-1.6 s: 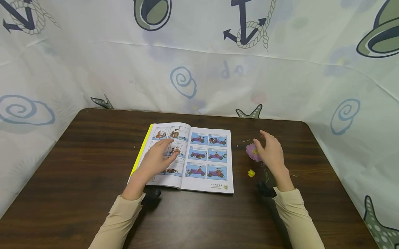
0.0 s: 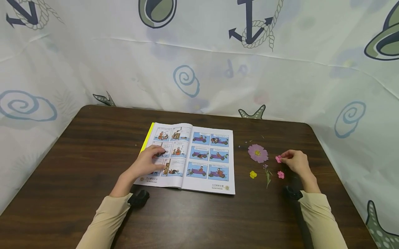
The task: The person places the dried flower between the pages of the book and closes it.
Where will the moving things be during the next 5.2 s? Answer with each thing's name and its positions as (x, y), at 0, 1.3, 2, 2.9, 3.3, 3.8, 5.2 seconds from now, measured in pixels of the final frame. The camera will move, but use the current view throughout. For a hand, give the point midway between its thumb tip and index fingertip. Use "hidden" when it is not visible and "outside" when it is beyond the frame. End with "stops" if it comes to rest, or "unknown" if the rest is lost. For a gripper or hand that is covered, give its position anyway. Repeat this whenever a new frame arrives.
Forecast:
small pink dried flower: (279, 159) (263, 151) (228, 147) (210, 150) stops
right hand: (276, 158) (259, 150) (226, 146) (207, 150) (206, 150) (207, 148) (209, 146)

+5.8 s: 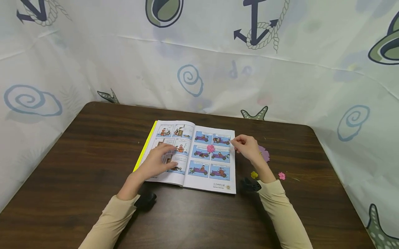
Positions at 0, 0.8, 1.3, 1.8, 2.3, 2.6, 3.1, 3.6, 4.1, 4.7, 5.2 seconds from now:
large purple dried flower: (263, 154) (263, 154) (263, 154) (263, 154) (259, 154) (259, 153) (258, 154) (259, 153) (256, 151) (249, 147) (242, 145)
left hand: (172, 156) (207, 171) (220, 183) (222, 185) (221, 185) (221, 185) (216, 176) (206, 167) (187, 162) (159, 156) (144, 163)
right hand: (227, 142) (253, 147) (261, 150) (262, 151) (262, 152) (262, 152) (262, 154) (263, 153) (260, 149) (252, 144) (245, 142)

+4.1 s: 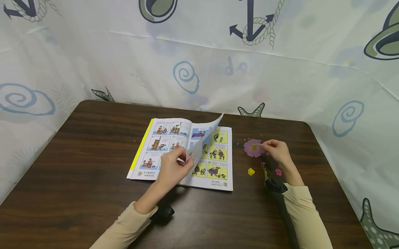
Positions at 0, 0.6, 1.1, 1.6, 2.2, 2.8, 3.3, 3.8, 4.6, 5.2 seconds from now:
large purple dried flower: (253, 148) (246, 144) (239, 142) (228, 144) (217, 151) (211, 149) stops
left hand: (184, 160) (155, 155) (140, 161) (137, 168) (136, 172) (134, 175) (134, 171) (134, 170) (139, 168) (162, 160)
right hand: (257, 146) (249, 142) (241, 139) (231, 139) (219, 146) (210, 145) (208, 144) (208, 141) (210, 140) (228, 135)

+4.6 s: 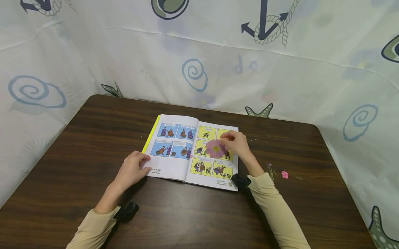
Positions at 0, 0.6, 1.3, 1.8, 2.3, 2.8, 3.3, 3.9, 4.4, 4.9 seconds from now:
left hand: (145, 164) (168, 157) (206, 164) (223, 176) (230, 183) (229, 183) (227, 181) (220, 169) (204, 161) (175, 157)
right hand: (216, 139) (235, 135) (253, 142) (257, 153) (256, 163) (255, 167) (255, 170) (255, 170) (255, 170) (253, 166)

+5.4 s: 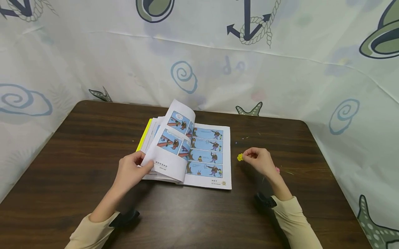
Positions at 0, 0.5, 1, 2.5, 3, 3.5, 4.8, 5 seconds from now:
small yellow dried flower: (240, 157) (227, 152) (213, 150) (203, 155) stops
left hand: (146, 162) (135, 167) (132, 170) (130, 173) (130, 171) (135, 162) (188, 154) (195, 155)
right hand: (238, 157) (225, 151) (210, 150) (201, 154) (201, 153) (206, 147) (242, 149) (247, 152)

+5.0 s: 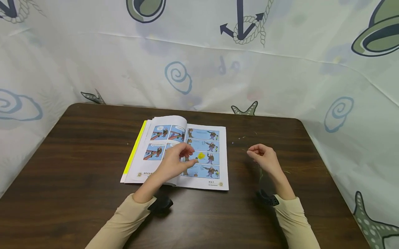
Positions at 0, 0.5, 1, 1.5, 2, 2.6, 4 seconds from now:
dried flower sprig with green stem: (261, 174) (261, 174) (261, 174) (259, 170) (259, 170) (259, 170) (249, 156)
left hand: (190, 157) (205, 165) (214, 176) (217, 182) (216, 184) (215, 182) (172, 166)
right hand: (243, 152) (253, 158) (255, 165) (255, 167) (255, 168) (254, 168) (244, 153)

